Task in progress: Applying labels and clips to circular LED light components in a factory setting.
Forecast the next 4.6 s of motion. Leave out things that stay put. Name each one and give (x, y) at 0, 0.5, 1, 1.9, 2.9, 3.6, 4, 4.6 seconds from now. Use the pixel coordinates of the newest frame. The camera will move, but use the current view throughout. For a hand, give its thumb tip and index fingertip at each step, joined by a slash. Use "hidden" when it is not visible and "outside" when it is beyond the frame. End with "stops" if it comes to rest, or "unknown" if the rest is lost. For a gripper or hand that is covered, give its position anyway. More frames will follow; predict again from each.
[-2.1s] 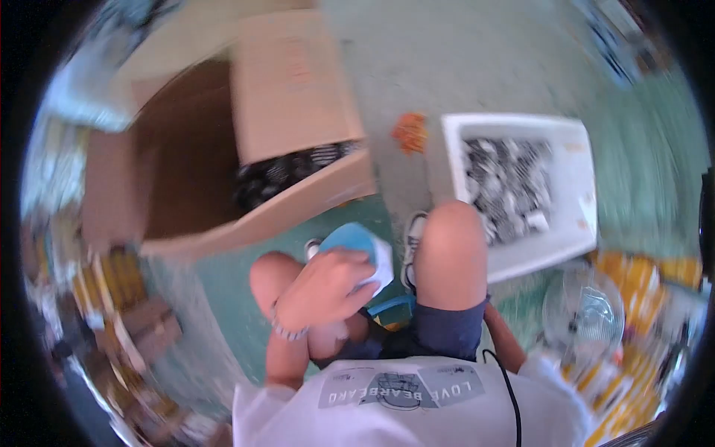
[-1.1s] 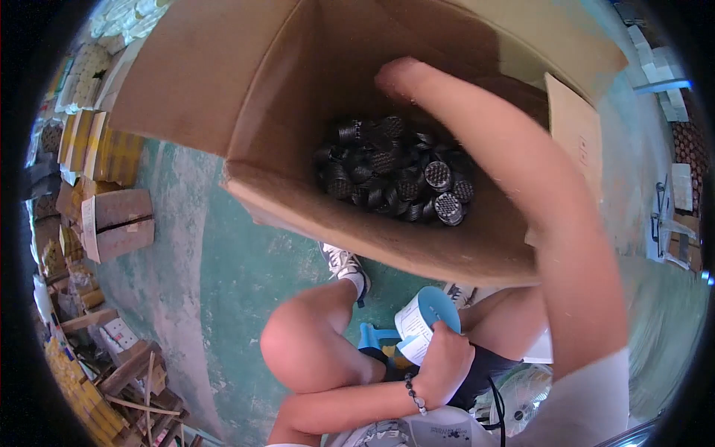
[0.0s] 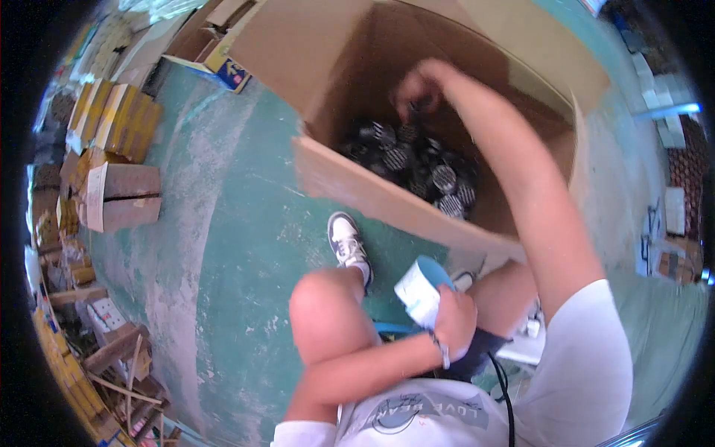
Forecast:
strip of white labels on blue backing: (423, 289) (476, 311) (496, 356) (451, 337) (454, 344) (459, 348) (473, 354) (472, 348)
stack of round perforated metal parts: (417, 105) (601, 402) (454, 363) (460, 371) stops
left hand: (463, 315)/(457, 318) (495, 304)/(488, 291) (487, 344)/(494, 328) (432, 323)/(439, 305) (438, 332)/(447, 315) (451, 338)/(459, 325) (479, 352)/(482, 339) (478, 345)/(474, 339)
right hand: (405, 120)/(398, 116) (574, 373)/(589, 353) (440, 365)/(435, 356) (444, 374)/(466, 342) (470, 344)/(476, 339) (473, 351)/(483, 346) (473, 354)/(487, 349) (474, 358)/(484, 356)

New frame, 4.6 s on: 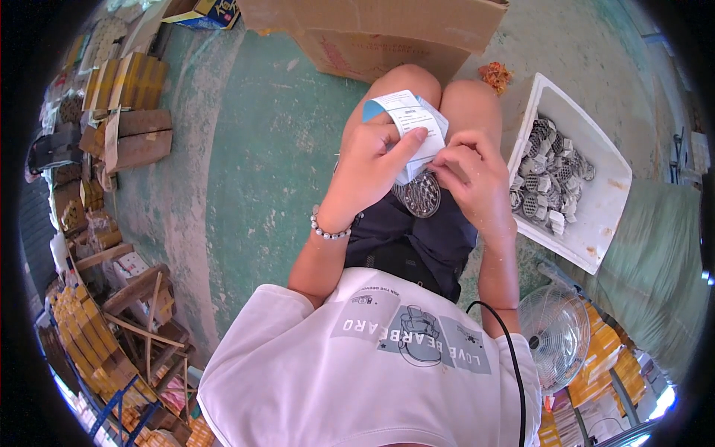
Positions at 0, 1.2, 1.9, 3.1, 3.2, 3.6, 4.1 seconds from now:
strip of white labels on blue backing: (409, 130) (432, 129) (428, 94) (435, 106) stops
single white printed label: hidden (447, 170) (471, 203) (402, 228) (402, 228) (405, 227) (416, 222)
left hand: (421, 133)/(424, 138) (445, 133)/(449, 136) (413, 95)/(424, 90) (440, 111)/(437, 119) (438, 110)/(438, 121) (410, 120)/(401, 124) (415, 199)/(403, 156)
right hand: (434, 170)/(443, 159) (463, 183)/(463, 177) (498, 221)/(504, 215) (418, 226)/(422, 219) (419, 225)/(422, 219) (422, 225)/(425, 219) (437, 216)/(442, 214)

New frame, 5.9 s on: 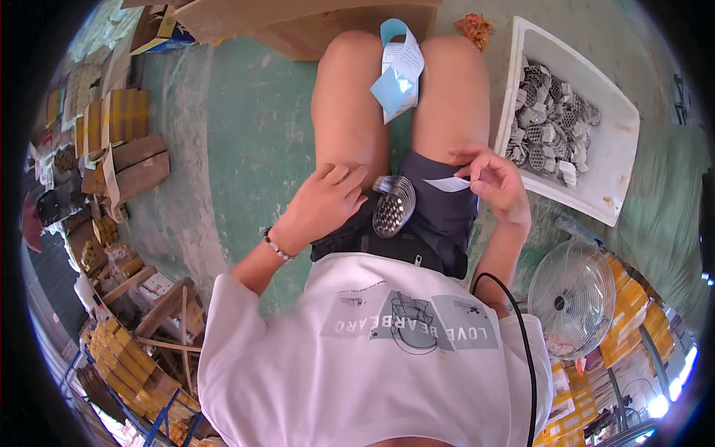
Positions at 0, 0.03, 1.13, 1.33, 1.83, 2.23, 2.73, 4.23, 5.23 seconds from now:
stack of round perforated metal parts: (392, 205) (392, 205) (390, 196) (383, 206) (393, 211) (390, 217) (380, 205) (329, 145) (370, 164)
single white printed label: (447, 184) (448, 185) (448, 182) (449, 184) (448, 183) (448, 181) (435, 130) (474, 101) (476, 87)
left hand: (362, 207)/(358, 198) (364, 205)/(362, 196) (382, 230)/(379, 224) (371, 224)/(366, 218) (374, 240)/(372, 235) (372, 261)/(375, 256) (366, 249)/(366, 248) (321, 172)/(299, 128) (374, 192)/(337, 150)
right hand: (472, 187)/(475, 183) (472, 188)/(475, 184) (477, 185)/(478, 181) (477, 185)/(478, 181) (475, 185)/(477, 182) (475, 183)/(478, 179) (466, 146)/(464, 140) (497, 115)/(498, 110) (494, 118)/(522, 107)

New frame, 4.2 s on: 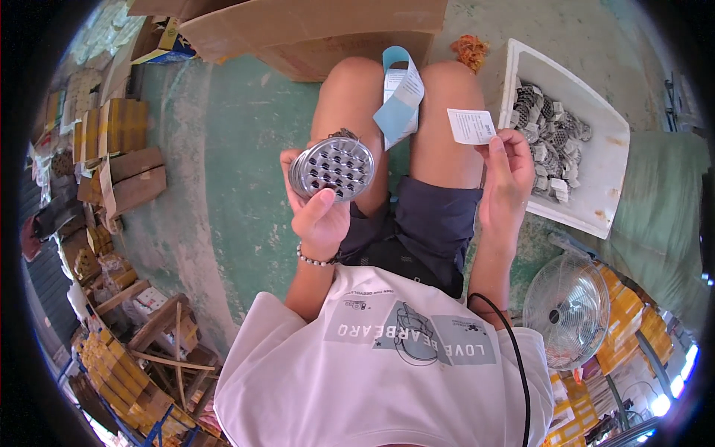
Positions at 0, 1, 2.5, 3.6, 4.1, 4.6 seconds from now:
stack of round perforated metal parts: (333, 169) (372, 189) (397, 207) (394, 226) (395, 225) (404, 219)
left hand: (325, 196)/(303, 152) (377, 215)/(340, 174) (375, 201)/(388, 174) (399, 249)/(376, 217) (392, 242)/(373, 197) (396, 231)/(381, 186)
right hand: (493, 138)/(494, 134) (490, 142)/(517, 130) (448, 211)/(444, 212) (448, 222)/(447, 211) (453, 213)/(455, 208) (461, 218)/(458, 223)

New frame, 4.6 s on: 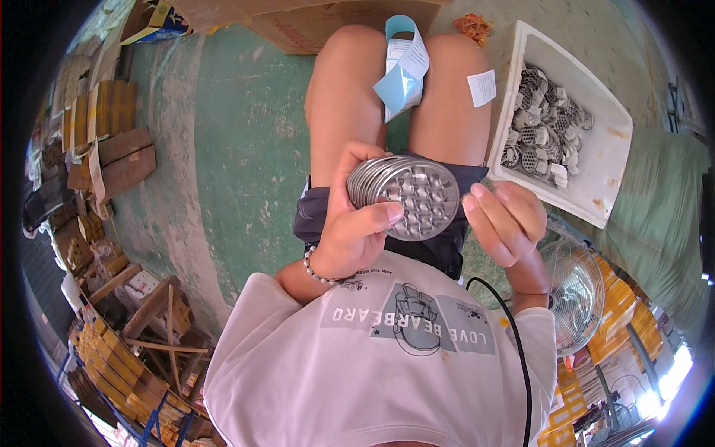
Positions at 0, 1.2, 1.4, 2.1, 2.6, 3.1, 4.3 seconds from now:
stack of round perforated metal parts: (407, 197) (394, 195) (403, 200) (399, 185) (423, 174) (411, 169) (348, 166)
large open cardboard box: (311, 20) (311, 20) (311, 20) (311, 20) (311, 20) (311, 20) outside
left hand: (398, 210)/(382, 161) (390, 232)/(363, 203) (399, 241)/(376, 213) (404, 222)/(367, 206) (414, 211)/(401, 185) (407, 205)/(397, 178) (362, 192)/(335, 173)
right hand: (466, 198)/(464, 203) (449, 205)/(451, 172) (446, 194)/(445, 178) (440, 178)/(438, 176) (459, 172)/(463, 172) (455, 166)/(460, 160) outside

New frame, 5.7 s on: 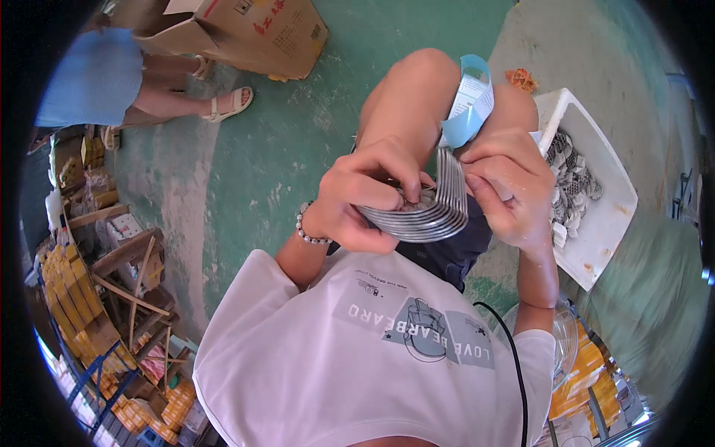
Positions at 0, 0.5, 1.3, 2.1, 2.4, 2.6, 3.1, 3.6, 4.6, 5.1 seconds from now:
stack of round perforated metal parts: (425, 208) (447, 204) (446, 182) (411, 178) (409, 200) (417, 213) (377, 240) (341, 166) (436, 214) (432, 237)
single white printed label: (536, 136) (536, 136) (536, 136) (536, 136) (536, 136) (536, 136) (536, 136) (531, 140) (559, 154) (460, 186)
left hand: (400, 229)/(396, 212) (412, 230)/(428, 229) (420, 208)/(445, 201) (386, 183)/(424, 181) (387, 199)/(419, 201) (395, 228)/(424, 230) (341, 243)/(354, 242) (315, 177)/(335, 129) (399, 206)/(426, 174) (425, 227)/(431, 213)
right hand: (473, 179)/(478, 173) (504, 209)/(513, 174) (488, 164)/(493, 150) (470, 155)/(471, 140) (458, 202)/(455, 183) (450, 216)/(442, 207) (661, 83)/(655, 73) (533, 135)/(541, 115) (543, 184)/(560, 167) (459, 234)/(470, 195)

